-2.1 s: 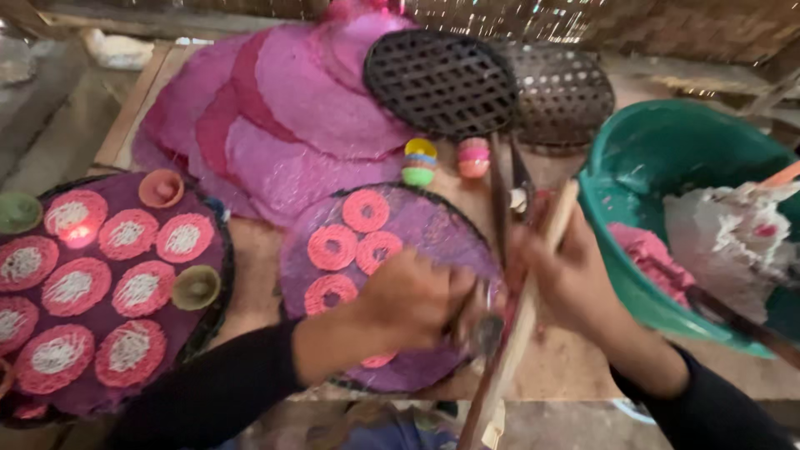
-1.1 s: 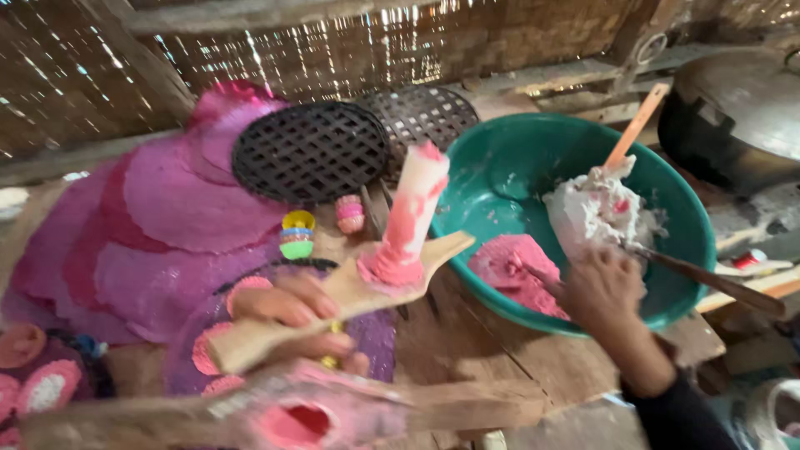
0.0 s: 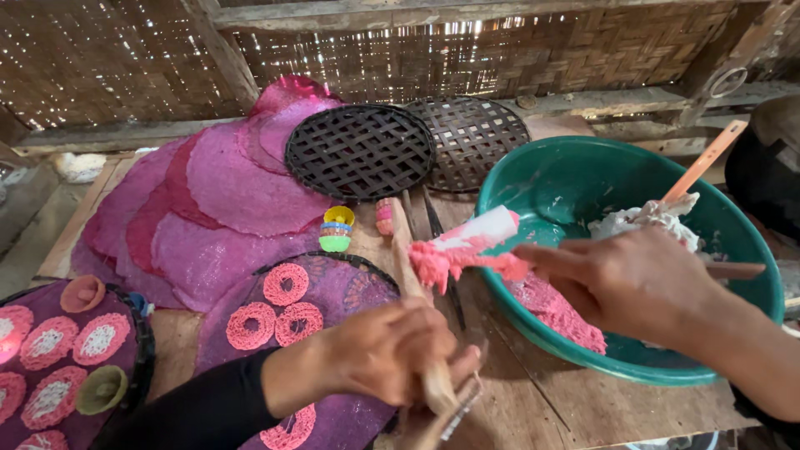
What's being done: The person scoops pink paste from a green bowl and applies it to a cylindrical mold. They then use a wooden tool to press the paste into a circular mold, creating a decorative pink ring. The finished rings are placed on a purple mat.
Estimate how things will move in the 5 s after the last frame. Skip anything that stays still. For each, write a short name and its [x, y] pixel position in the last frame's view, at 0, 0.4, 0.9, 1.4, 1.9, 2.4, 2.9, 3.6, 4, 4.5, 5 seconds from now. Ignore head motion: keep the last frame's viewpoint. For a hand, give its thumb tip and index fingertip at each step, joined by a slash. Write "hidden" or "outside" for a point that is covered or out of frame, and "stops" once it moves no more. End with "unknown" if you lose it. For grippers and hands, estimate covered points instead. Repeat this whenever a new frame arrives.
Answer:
wooden press plunger with white piston: [422, 265] [414, 310] [421, 334] [417, 343] [388, 235] [370, 226] [372, 231] [349, 215] [365, 203] [377, 403] [389, 373]
wooden press with brass cylinder: [448, 415] [292, 349] [312, 270] [308, 275] [420, 310] [425, 290] [418, 291] [415, 270] [386, 267] [285, 298] [254, 405]
wooden-handled knife for pink paste: [525, 264] [521, 295] [533, 316] [576, 263] [542, 350] [463, 337] [439, 273] [472, 322] [556, 293] [537, 327] [537, 327]
left hand: [450, 363]/[475, 352] [320, 298]/[320, 283] [345, 269]/[363, 229] [336, 275]/[358, 235] [434, 281]/[435, 263] [432, 299]/[418, 267] [450, 290]/[400, 262] [425, 258]/[395, 231] [418, 268]/[398, 234] [315, 308]/[331, 293] [274, 409]/[260, 396]
right hand: [549, 285]/[510, 248] [574, 300]/[510, 271] [579, 308]/[534, 294] [604, 281]/[580, 249] [574, 357]/[579, 372] [512, 380]/[491, 327] [470, 344]/[470, 296] [496, 354]/[496, 326] [597, 343]/[589, 321] [486, 365]/[483, 337] [375, 426]/[398, 332]

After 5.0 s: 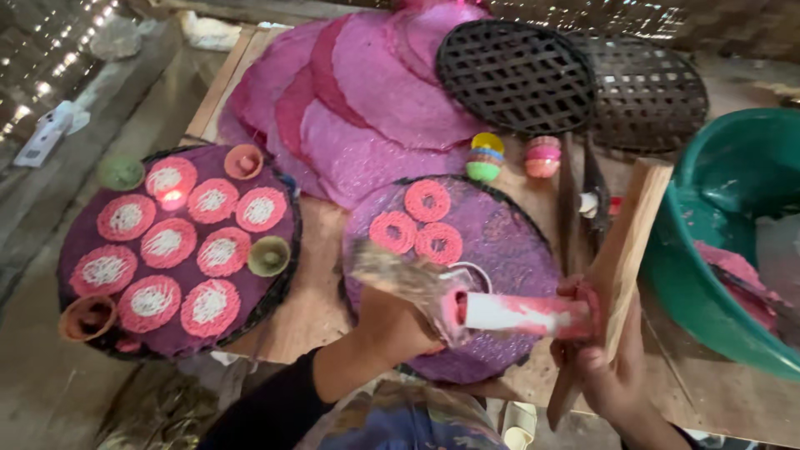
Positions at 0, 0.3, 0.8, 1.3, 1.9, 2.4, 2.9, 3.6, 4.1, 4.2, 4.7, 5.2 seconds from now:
wooden press plunger with white piston: [600, 312] [529, 327] [521, 287] [528, 263] [485, 270] [510, 268] [473, 262] [560, 251] [383, 237] [371, 243] [370, 246] [362, 247]
wooden press with brass cylinder: [444, 304] [445, 333] [469, 302] [477, 286] [452, 287] [475, 286] [443, 280] [504, 254] [387, 279] [381, 284] [377, 286] [368, 284]
white ring mold: [465, 283] [465, 283] [465, 283] [465, 283] [465, 283] [465, 283] [465, 283] [465, 283] [468, 305] [470, 307] [488, 310] [496, 361]
left hand: [464, 313]/[451, 298] [452, 371]/[444, 334] [485, 327]/[484, 299] [347, 207]/[411, 163] [368, 211]/[380, 216] [388, 209]/[397, 214] [354, 199]/[364, 212] [466, 228]/[463, 207] [420, 270]/[401, 246] [411, 278]/[390, 254] [401, 288]/[381, 261] [399, 285]/[383, 267]
right hand: [594, 358]/[601, 276] [505, 397]/[540, 287] [573, 369]/[547, 342] [609, 300]/[584, 316] [547, 290]/[540, 309] [560, 288]/[582, 312] [514, 285]/[544, 300] [599, 288]/[592, 297] [472, 337]/[463, 289] [474, 331]/[469, 283] [489, 336]/[509, 258] [478, 386]/[518, 327]

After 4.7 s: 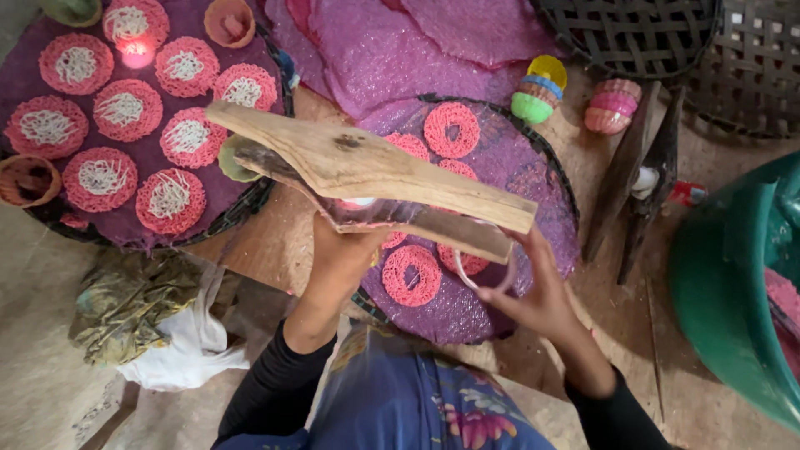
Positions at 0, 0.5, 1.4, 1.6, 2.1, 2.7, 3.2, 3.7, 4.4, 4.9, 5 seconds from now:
wooden press plunger with white piston: [362, 165] [353, 164] [663, 146] [644, 115] [709, 320] [595, 290] [413, 250] [402, 248] [393, 240] [478, 240] [482, 230]
wooden press with brass cylinder: [362, 215] [352, 211] [629, 118] [608, 98] [675, 285] [545, 275] [382, 265] [373, 266] [361, 251] [440, 250] [422, 234]
white ring mold: [484, 262] [476, 312] [397, 269] stops
round woven tray with purple mat and pink rings: [460, 222] [460, 222] [460, 222] [446, 220] [458, 248] [475, 223] stops
left hand: [391, 223]/[373, 186] [389, 220]/[374, 194] [336, 261]/[289, 220] [346, 273]/[311, 237] [363, 180]/[360, 169] [454, 130]/[470, 56] [249, 141]/[277, 180] [261, 153]/[278, 185] [252, 130]/[268, 168] [278, 235]/[330, 153] [391, 308]/[410, 234]
right hand: [478, 295]/[527, 215] [450, 335]/[512, 290] [580, 232]/[573, 190] [572, 183]/[573, 155] [585, 341]/[611, 303] [558, 396]/[545, 339] [479, 285]/[474, 301] [454, 285]/[469, 310] [420, 277]/[465, 294] [502, 292]/[502, 304] [517, 279]/[494, 290]

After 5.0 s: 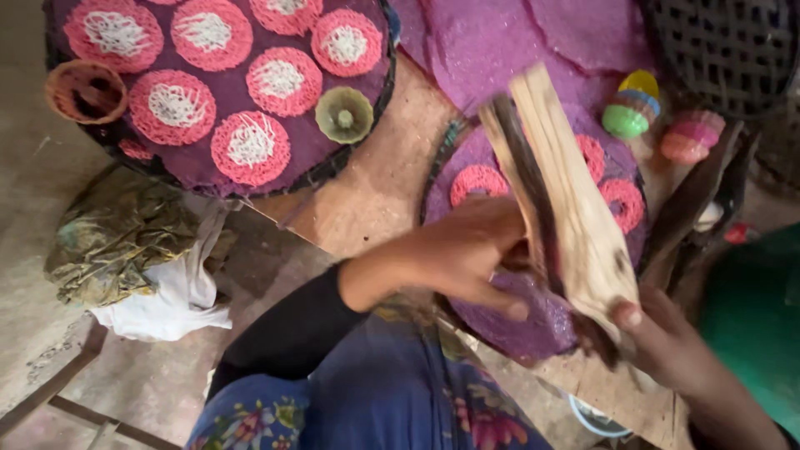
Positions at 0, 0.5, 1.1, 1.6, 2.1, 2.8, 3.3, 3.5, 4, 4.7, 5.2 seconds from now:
wooden press plunger with white piston: [588, 244] [515, 206] [504, 209] [506, 210] [505, 209] [506, 207] [507, 206] [505, 209] [489, 209] stops
wooden press with brass cylinder: [538, 238] [461, 229] [456, 232] [457, 234] [456, 231] [459, 233] [460, 232] [458, 234] [447, 236] stops
white ring mold: [463, 263] [467, 271] [464, 273] [467, 274] [466, 272] [468, 274] [468, 274] [466, 274] [473, 271] stops
left hand: [518, 308]/[548, 237] [512, 245]/[510, 207] [504, 246]/[500, 212] [507, 250]/[503, 213] [500, 247]/[499, 212] [502, 250]/[502, 217] [505, 247]/[501, 209] [505, 249]/[502, 214] [492, 247]/[490, 209] [492, 247]/[491, 216] [490, 250]/[490, 217]
right hand: [629, 301]/[580, 303] [464, 309]/[479, 276] [466, 287]/[459, 275] [457, 283]/[455, 274] [479, 291]/[455, 273] [496, 297]/[474, 286] [499, 303]/[479, 291] [494, 298]/[483, 280] [458, 294]/[484, 232] [447, 304]/[460, 249] [458, 304]/[480, 239]

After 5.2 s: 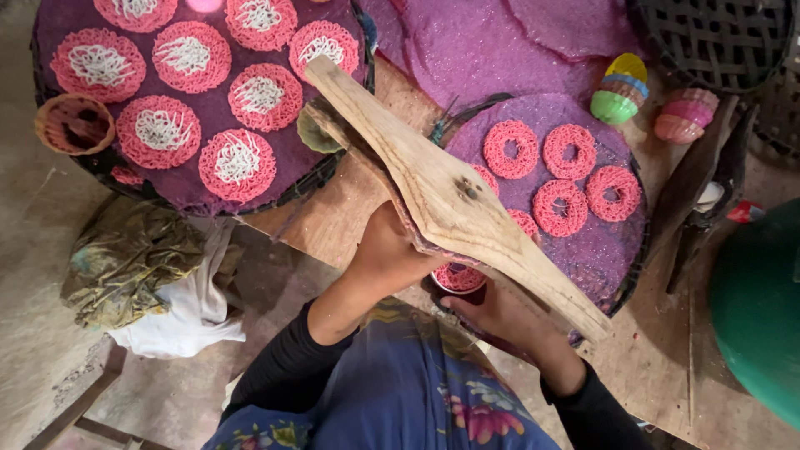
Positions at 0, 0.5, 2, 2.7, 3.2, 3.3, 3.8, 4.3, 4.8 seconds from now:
wooden press plunger with white piston: [456, 204] [442, 200] outside outside outside outside outside outside outside
wooden press with brass cylinder: [416, 234] [400, 227] outside outside outside outside outside outside outside
white ring mold: [459, 271] [524, 306] stops
left hand: [465, 247]/[463, 214] [459, 247]/[453, 212] outside outside outside outside outside outside outside
right hand: [443, 302]/[461, 235] [513, 335]/[547, 274] outside outside outside outside outside outside outside

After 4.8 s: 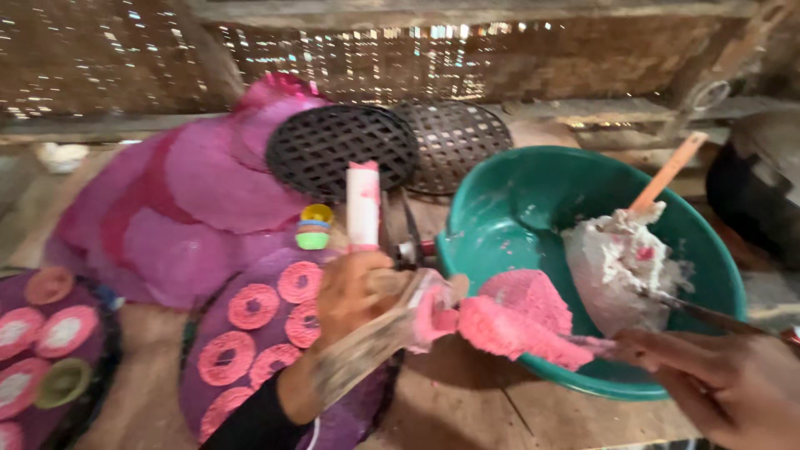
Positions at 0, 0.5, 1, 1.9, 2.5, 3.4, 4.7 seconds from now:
wooden press plunger with white piston: [364, 231] [306, 240] [224, 232] [320, 419] [405, 372] [366, 339] [386, 354]
wooden press with brass cylinder: [419, 312] [372, 318] [282, 298] [219, 327] [267, 401] [305, 364] [341, 354]
wooden-handled knife for pink paste: [594, 346] [412, 347] [394, 332] [589, 350] [589, 350] [589, 350] hidden
left hand: [409, 294]/[390, 274] [371, 308]/[358, 283] [300, 278]/[244, 268] [277, 298]/[281, 283] [291, 403]/[274, 392] [212, 417]/[170, 389] [141, 291]/[169, 243]
right hand: [656, 365]/[614, 331] [461, 390]/[426, 336] [399, 354]/[400, 330] [368, 382]/[350, 382] [391, 421]/[406, 334] outside/[335, 426] outside/[385, 418]

